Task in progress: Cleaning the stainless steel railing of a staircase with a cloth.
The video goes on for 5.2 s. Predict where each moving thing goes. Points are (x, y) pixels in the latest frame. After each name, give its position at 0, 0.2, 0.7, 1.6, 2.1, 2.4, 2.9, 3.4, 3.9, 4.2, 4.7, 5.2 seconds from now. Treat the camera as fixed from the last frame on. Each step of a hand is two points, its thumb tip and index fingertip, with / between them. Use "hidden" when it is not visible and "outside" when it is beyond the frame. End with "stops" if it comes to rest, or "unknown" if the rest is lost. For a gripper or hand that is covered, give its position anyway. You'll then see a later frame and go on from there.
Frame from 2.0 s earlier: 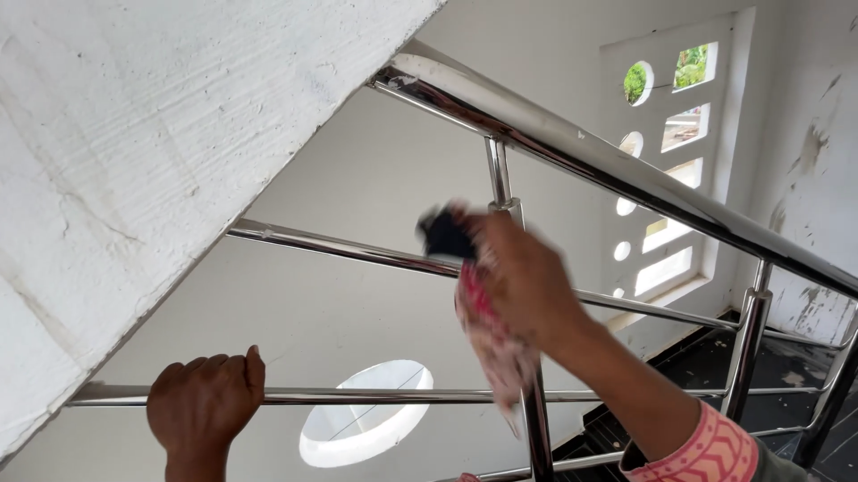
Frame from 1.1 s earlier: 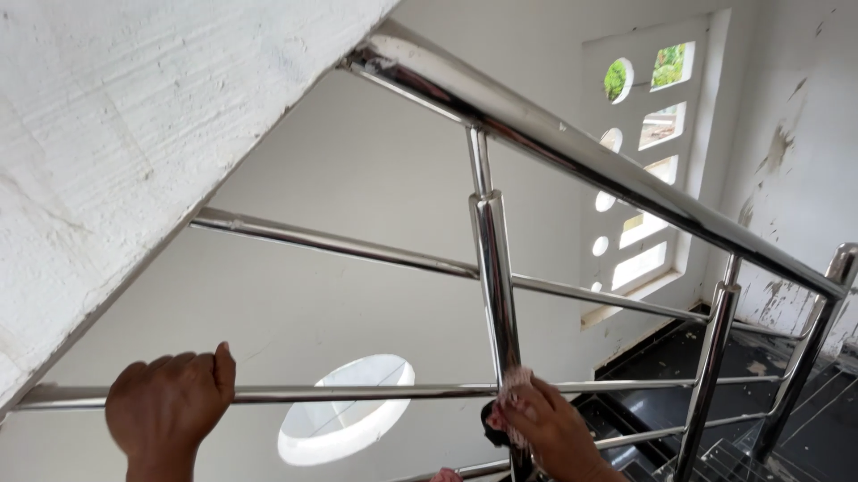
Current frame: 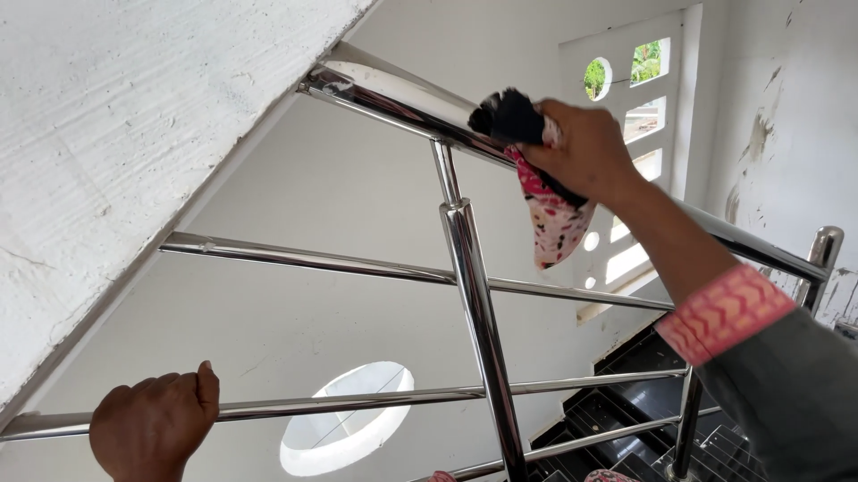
pink and black patterned cloth: (539, 179) (553, 164) (558, 162) (562, 165) (551, 170) (477, 149) (470, 119) (660, 227) (545, 159) (548, 150) (578, 165) (587, 186)
left hand: (197, 366)/(178, 419) (196, 368)/(178, 421) (198, 372)/(180, 426) (196, 372)/(180, 427) (201, 363)/(183, 418) (204, 362)/(187, 412) (200, 375)/(183, 415) (192, 392)/(181, 403) (216, 367)/(200, 417) (210, 363)/(195, 413) (215, 356)/(196, 408) (210, 362)/(194, 412)
right hand: (530, 151)/(536, 113) (531, 135)/(526, 106) (538, 132)/(534, 101) (536, 111)/(534, 119) (546, 135)/(550, 116) (473, 89)/(482, 77) (457, 132)/(477, 99) (666, 185)/(674, 188) (555, 135)/(565, 125) (528, 133)/(526, 96) (577, 168)/(563, 149) (544, 151)/(540, 128)

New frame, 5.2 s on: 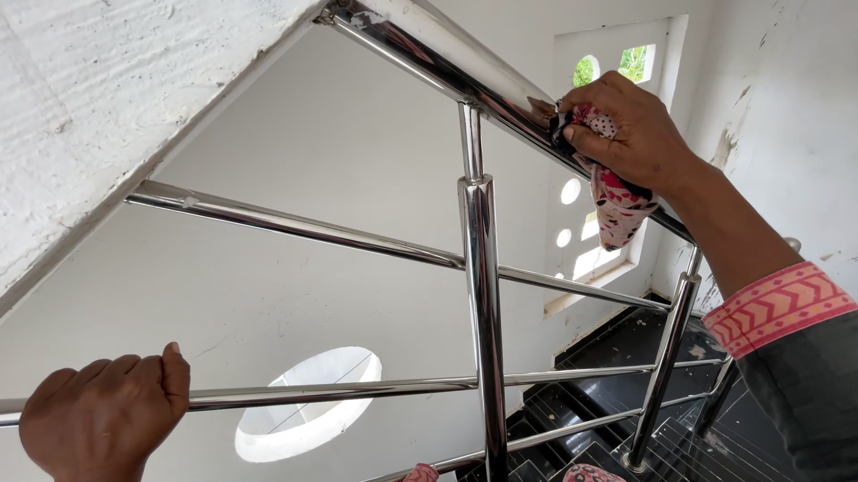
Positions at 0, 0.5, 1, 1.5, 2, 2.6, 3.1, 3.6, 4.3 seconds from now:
pink and black patterned cloth: (610, 177) (613, 178) (622, 182) (508, 90) (574, 145) (714, 293) (468, 218) (475, 461) (497, 372)
left hand: (159, 350)/(135, 410) (160, 347)/(139, 407) (167, 344)/(142, 406) (165, 340)/(143, 399) (150, 368)/(129, 424) (165, 344)/(139, 404) (144, 357)/(124, 417) (167, 360)/(147, 421) (134, 367)/(129, 415)
right hand: (567, 134)/(565, 108) (572, 142)/(571, 114) (580, 145)/(576, 109) (486, 91)/(501, 48) (549, 171)/(563, 134) (665, 233)/(682, 221) (454, 252)/(446, 222) (508, 478)/(471, 456) (478, 386)/(515, 348)

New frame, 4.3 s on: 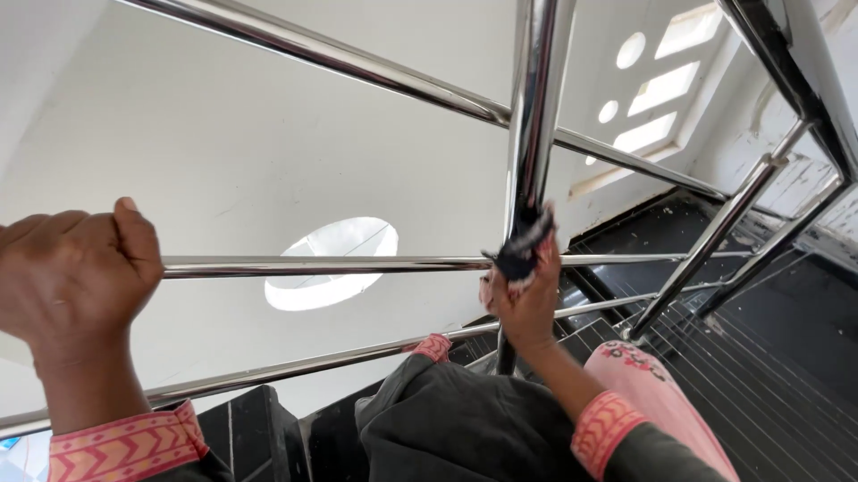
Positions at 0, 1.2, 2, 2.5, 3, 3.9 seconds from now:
pink and black patterned cloth: (520, 254) (497, 366) (482, 356) (497, 297) (545, 335) (351, 275)
right hand: (498, 269)/(542, 229) (521, 352)/(525, 345) (512, 337)/(494, 327) (517, 280)/(499, 269) (577, 327)/(556, 295) (531, 331)/(519, 334)

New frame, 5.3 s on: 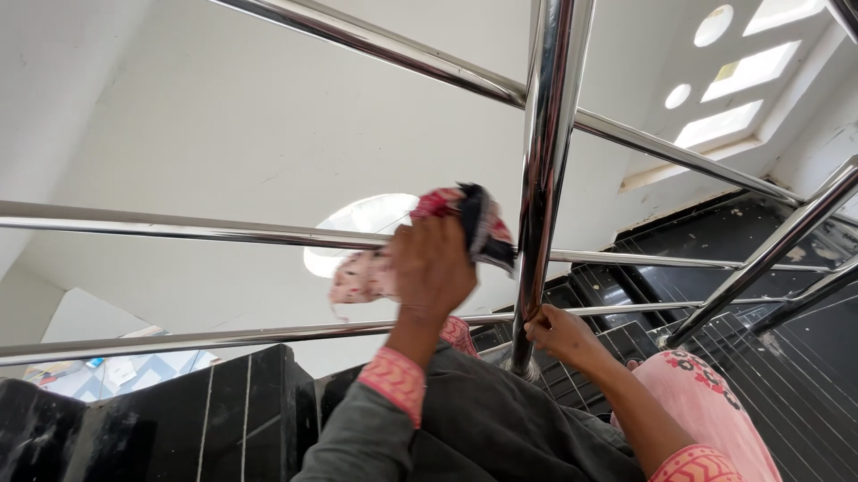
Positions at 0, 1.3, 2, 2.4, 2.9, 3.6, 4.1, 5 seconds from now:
pink and black patterned cloth: (432, 234) (438, 313) (180, 327) (55, 336) (194, 332) (297, 312) (112, 352) (134, 356)
left hand: (458, 245)/(449, 235) (477, 331)/(481, 322) (142, 352)/(139, 321) (48, 334)/(33, 336) (225, 340)/(222, 323) (318, 330)/(304, 313) (206, 335)/(212, 328) (228, 333)/(249, 339)

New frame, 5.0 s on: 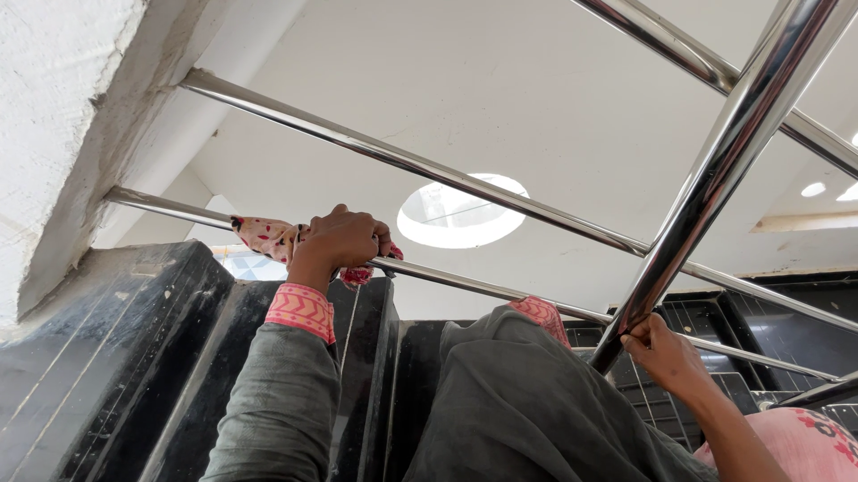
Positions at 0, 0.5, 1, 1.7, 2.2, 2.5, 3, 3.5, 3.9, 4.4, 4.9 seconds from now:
pink and black patterned cloth: (298, 244) (302, 242) (309, 246) (341, 239) (434, 310) (430, 325) (422, 309) stops
left hand: (366, 250)/(379, 261) (387, 240)/(383, 246) (382, 256)/(376, 236) (388, 223)/(384, 218) (399, 278)/(403, 291) (372, 291)/(399, 280) (405, 293)/(410, 275) (390, 285)/(424, 270) (392, 287)/(436, 281) (399, 292)/(437, 284) (391, 290)/(437, 284)
right hand: (625, 341)/(638, 340) (627, 342)/(641, 340) (628, 342)/(642, 340) (631, 339)/(645, 337) (492, 328)/(494, 300) (447, 320)/(449, 315) (396, 258)/(402, 249) (403, 259)/(411, 252) (407, 261)/(405, 252) (396, 265)/(398, 260) (403, 258)/(403, 250)

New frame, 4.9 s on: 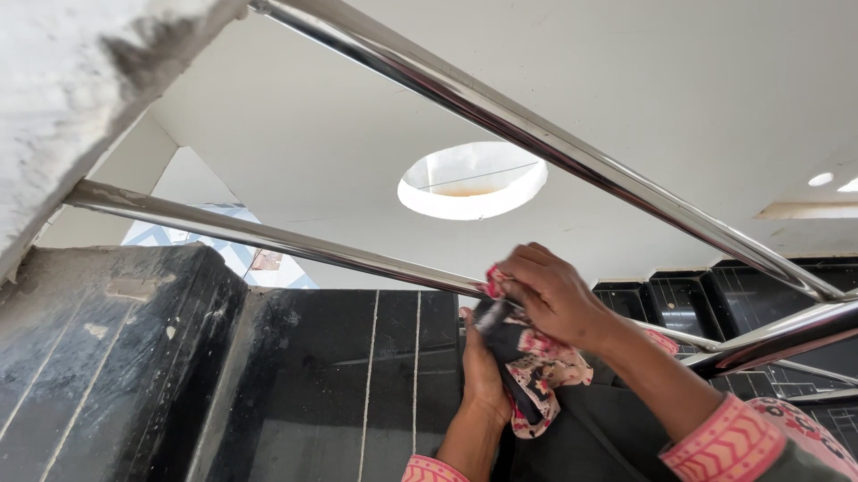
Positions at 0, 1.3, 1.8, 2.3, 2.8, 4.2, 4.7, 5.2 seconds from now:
pink and black patterned cloth: (523, 351) (679, 344) (699, 350) (701, 355) (676, 343) (668, 347) stops
left hand: (465, 314)/(516, 305) (484, 330)/(506, 348) (485, 332)/(507, 350) (489, 330)/(508, 350) (493, 329)/(511, 349) stops
right hand: (501, 286)/(501, 275) (691, 228)/(679, 226) (677, 253)/(678, 240) (702, 243)/(703, 237) (680, 234)/(670, 241) (696, 234)/(688, 232) (693, 240)/(686, 235) (701, 236)/(689, 236)

